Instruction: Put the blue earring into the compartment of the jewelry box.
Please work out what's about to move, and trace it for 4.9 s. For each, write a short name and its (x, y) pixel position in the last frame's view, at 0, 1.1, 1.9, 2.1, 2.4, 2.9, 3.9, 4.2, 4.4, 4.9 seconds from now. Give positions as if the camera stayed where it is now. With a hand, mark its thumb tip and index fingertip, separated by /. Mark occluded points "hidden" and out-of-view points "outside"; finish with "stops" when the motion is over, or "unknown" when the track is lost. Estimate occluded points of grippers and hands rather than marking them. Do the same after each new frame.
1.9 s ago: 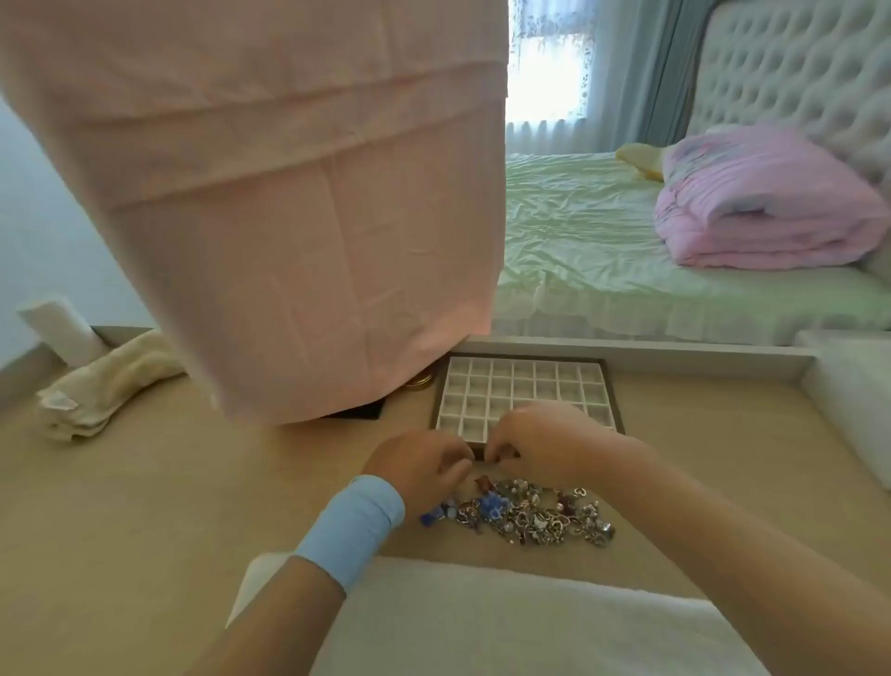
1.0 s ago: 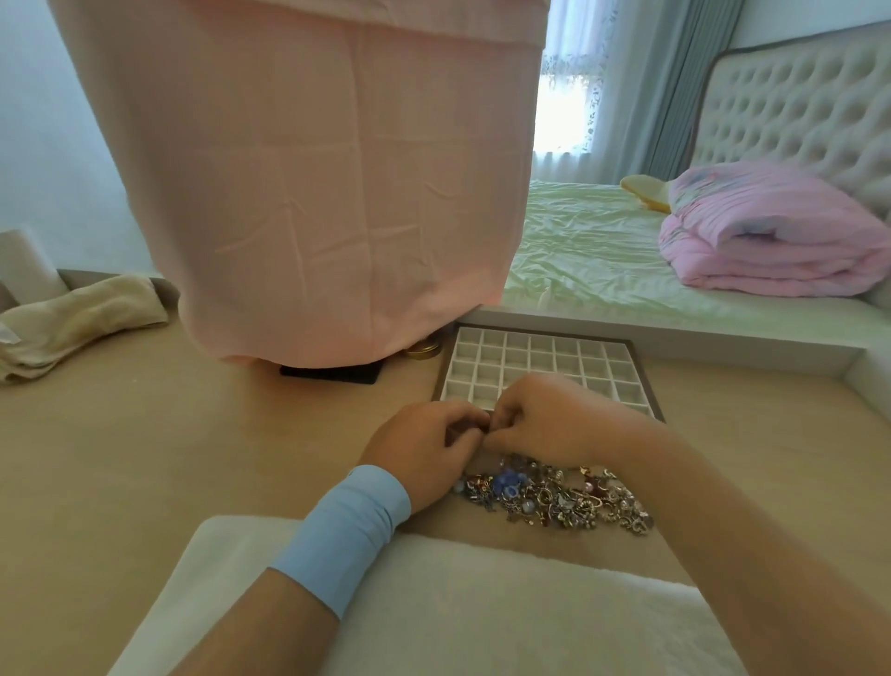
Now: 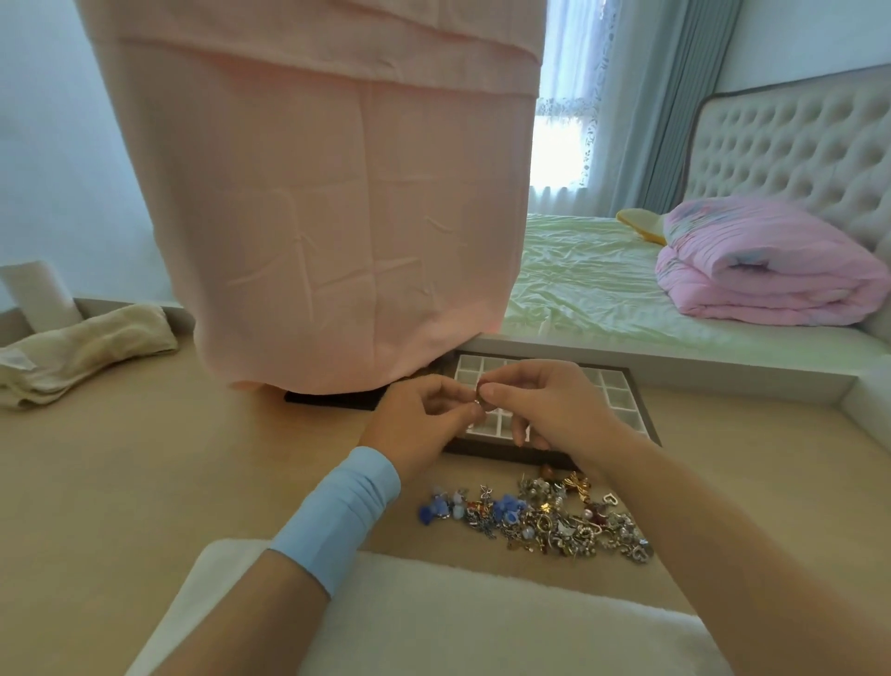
amber bead earring: (482, 396) (464, 409) hidden hidden hidden hidden hidden hidden hidden hidden
amber bead earring: (546, 473) (546, 473) (546, 473) (546, 473) (554, 478) (544, 435) (471, 417) (467, 430) stops
left hand: (486, 407)/(481, 395) (470, 415)/(473, 402) (476, 423)/(472, 420) (519, 429)/(521, 419) (517, 453)/(534, 442) (520, 427)/(533, 428) (467, 421)/(473, 422) (470, 420)/(470, 421) (467, 421)/(469, 424) (467, 429)/(467, 430)
right hand: (481, 388)/(479, 384) (469, 423)/(470, 425) (509, 407)/(498, 411) (558, 450)/(550, 452) (559, 474)/(536, 469) (549, 443)/(543, 433) (478, 407)/(475, 399) (472, 418)/(464, 419) (468, 415)/(465, 413) (479, 420)/(465, 423)

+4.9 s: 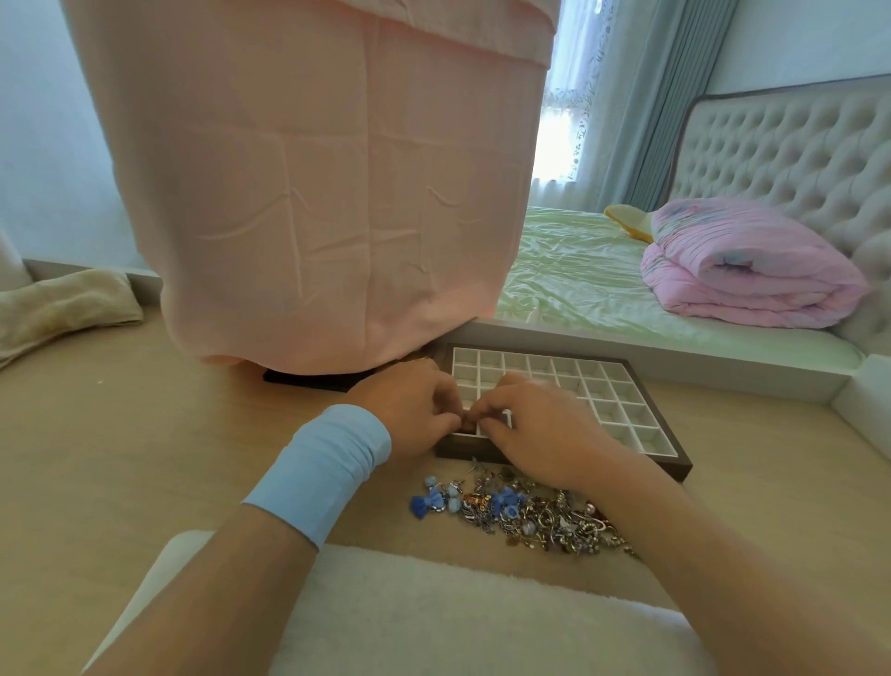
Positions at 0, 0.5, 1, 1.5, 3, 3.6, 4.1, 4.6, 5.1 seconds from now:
blue heart and bead earring: (430, 499) (428, 509) (436, 472) (483, 398) (499, 420) stops
left hand: (465, 418)/(465, 420) (443, 524)/(423, 482) (442, 457)/(440, 458) (478, 387)/(480, 386) (488, 409)/(493, 405) (491, 413)/(498, 416) (487, 415)/(496, 414) (496, 431)/(502, 432) (493, 415)/(499, 394)
right hand: (478, 409)/(461, 412) (447, 475)/(435, 473) (453, 449)/(439, 447) (491, 384)/(487, 380) (490, 405)/(503, 409) (501, 405)/(501, 412) (500, 404)/(491, 413) (511, 398)/(498, 399) (501, 405)/(497, 393)

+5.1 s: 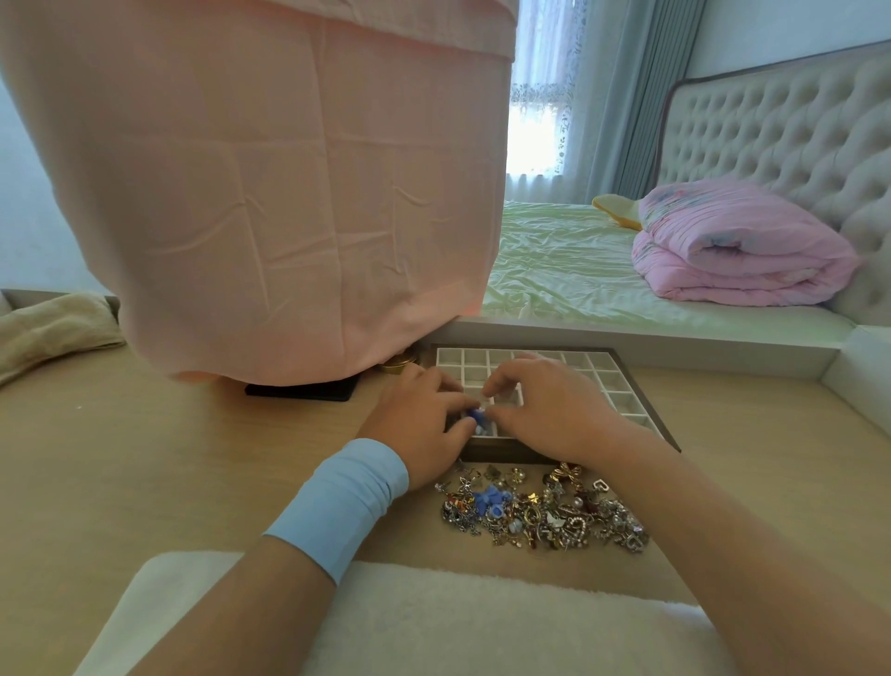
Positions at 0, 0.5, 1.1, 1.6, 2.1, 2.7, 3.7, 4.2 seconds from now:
blue flower earring: (491, 502) (491, 502) (491, 502) (491, 502) (491, 502) (491, 502) (505, 511) (494, 428)
left hand: (476, 413)/(482, 392) (472, 410)/(478, 407) (447, 404)/(470, 425) (464, 407)/(480, 407) (470, 419)/(484, 416) (453, 504)/(450, 487) (500, 502)/(492, 491) (485, 417)/(484, 428)
right hand: (483, 403)/(480, 391) (471, 414)/(467, 418) (468, 413)/(472, 417) (489, 403)/(478, 417) (496, 399)/(475, 412) (467, 499)/(452, 491) (498, 500)/(493, 497) (500, 435)/(472, 396)

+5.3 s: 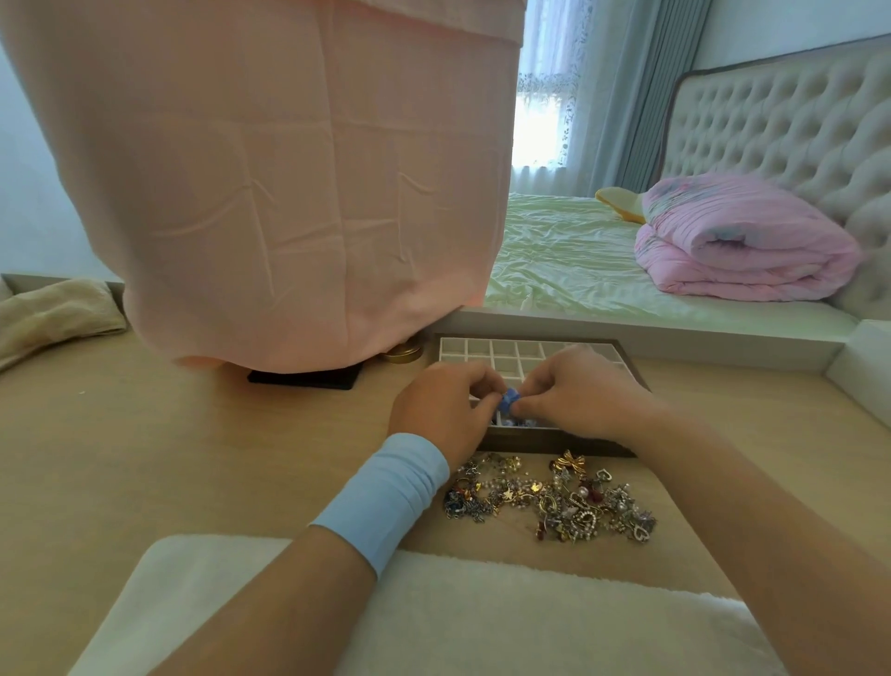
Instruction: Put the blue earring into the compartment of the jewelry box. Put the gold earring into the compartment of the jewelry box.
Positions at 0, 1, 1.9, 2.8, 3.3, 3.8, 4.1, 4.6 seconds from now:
blue flower earring: (510, 404) (510, 379) (510, 415) hidden hidden (519, 423) stops
gold bow earring: (568, 464) (568, 464) (568, 464) (564, 465) (559, 426) (528, 402) (522, 384) (538, 404)
left hand: (500, 389)/(510, 389) (506, 380)/(503, 362) (491, 393)/(505, 384) (539, 429)/(549, 422) (552, 410)/(554, 404) (526, 379)/(533, 383) (516, 367)/(520, 364) (507, 429)/(516, 396)
right hand: (501, 404)/(514, 410) (503, 379)/(506, 383) (507, 407)/(509, 409) (561, 459)/(565, 448) (553, 410)/(565, 425) (531, 394)/(528, 394) (532, 379)/(528, 386) (542, 395)/(534, 396)

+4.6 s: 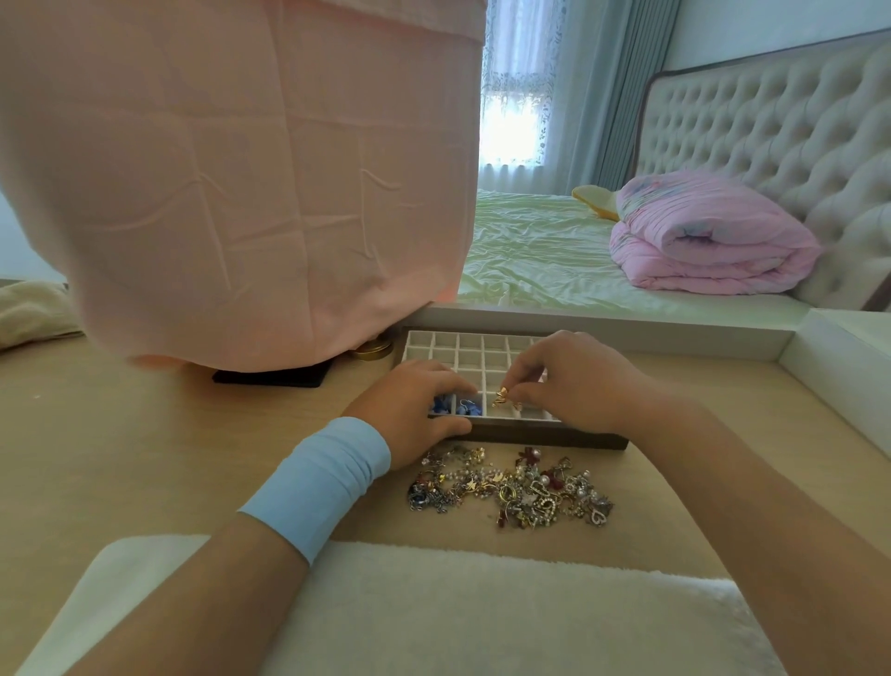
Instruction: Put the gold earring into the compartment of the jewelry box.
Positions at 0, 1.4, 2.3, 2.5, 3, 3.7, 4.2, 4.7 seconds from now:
gold bow earring: (503, 396) (494, 413) stops
small gold hoop earring: hidden hidden (488, 435) (478, 440) (473, 422) (526, 413) stops
left hand: (472, 421)/(481, 388) (477, 421)/(477, 416) (493, 437)/(483, 426) (481, 439)/(476, 430) (475, 422)/(468, 422) (499, 420)/(503, 394) (465, 405)/(465, 407) (443, 462)/(447, 454)
right hand: (505, 386)/(498, 388) (496, 438)/(494, 431) (491, 422)/(495, 427) (486, 447)/(481, 440) (490, 422)/(482, 420) (515, 398)/(517, 402) (507, 390)/(508, 393) (457, 473)/(451, 468)

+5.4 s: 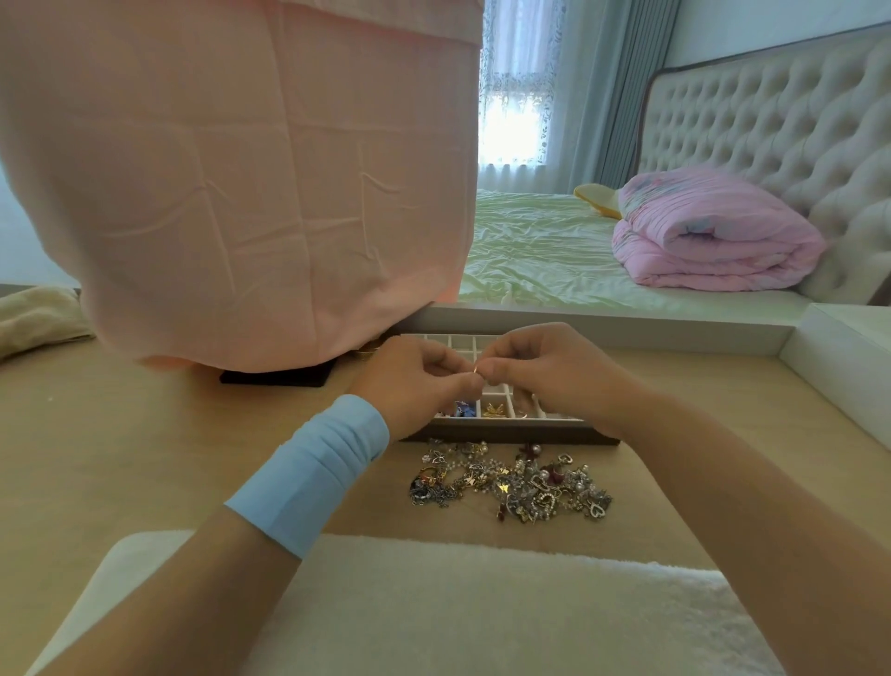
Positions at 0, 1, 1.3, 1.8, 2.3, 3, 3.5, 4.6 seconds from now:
small gold hoop earring: (476, 371) (525, 405) (528, 399) (525, 404) (524, 413) stops
dark red pearl earring: (530, 450) (530, 450) (530, 450) (530, 450) (530, 450) (528, 452) (517, 374) (541, 411)
left hand: (486, 380)/(479, 380) (501, 418)/(504, 384) (529, 418)/(526, 391) (527, 409)/(523, 401) (496, 416)/(504, 402) (501, 408)/(511, 413) (519, 381)/(519, 370) (506, 415)/(513, 390)
right hand: (480, 364)/(479, 374) (517, 399)/(516, 407) (523, 381)/(523, 390) (522, 390)/(516, 399) (517, 394)/(516, 400) (527, 449)/(518, 449) (517, 378)/(520, 376) (536, 402)/(544, 400)

